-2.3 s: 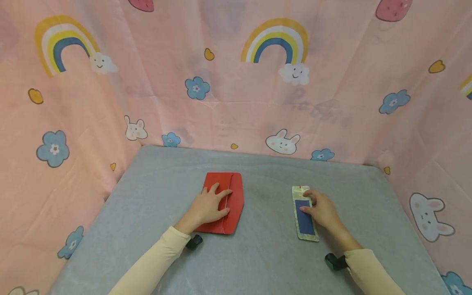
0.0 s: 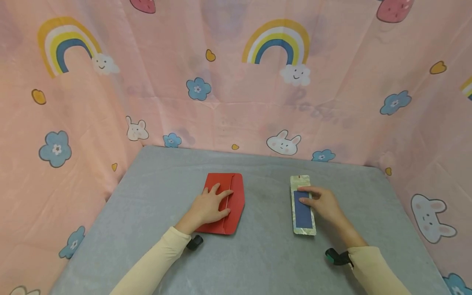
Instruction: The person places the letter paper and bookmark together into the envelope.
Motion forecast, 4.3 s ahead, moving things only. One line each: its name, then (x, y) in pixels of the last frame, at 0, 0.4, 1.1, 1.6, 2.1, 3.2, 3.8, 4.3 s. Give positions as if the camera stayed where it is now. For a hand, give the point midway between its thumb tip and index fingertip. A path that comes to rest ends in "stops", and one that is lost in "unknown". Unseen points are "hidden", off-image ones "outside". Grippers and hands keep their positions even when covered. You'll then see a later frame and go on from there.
patterned letter paper with blue bookmark: (302, 206) (297, 203) (283, 200) (271, 198) (258, 198) (242, 200) (238, 201) (235, 202)
right hand: (305, 193) (301, 193) (289, 192) (279, 190) (265, 191) (250, 192) (247, 193) (244, 194)

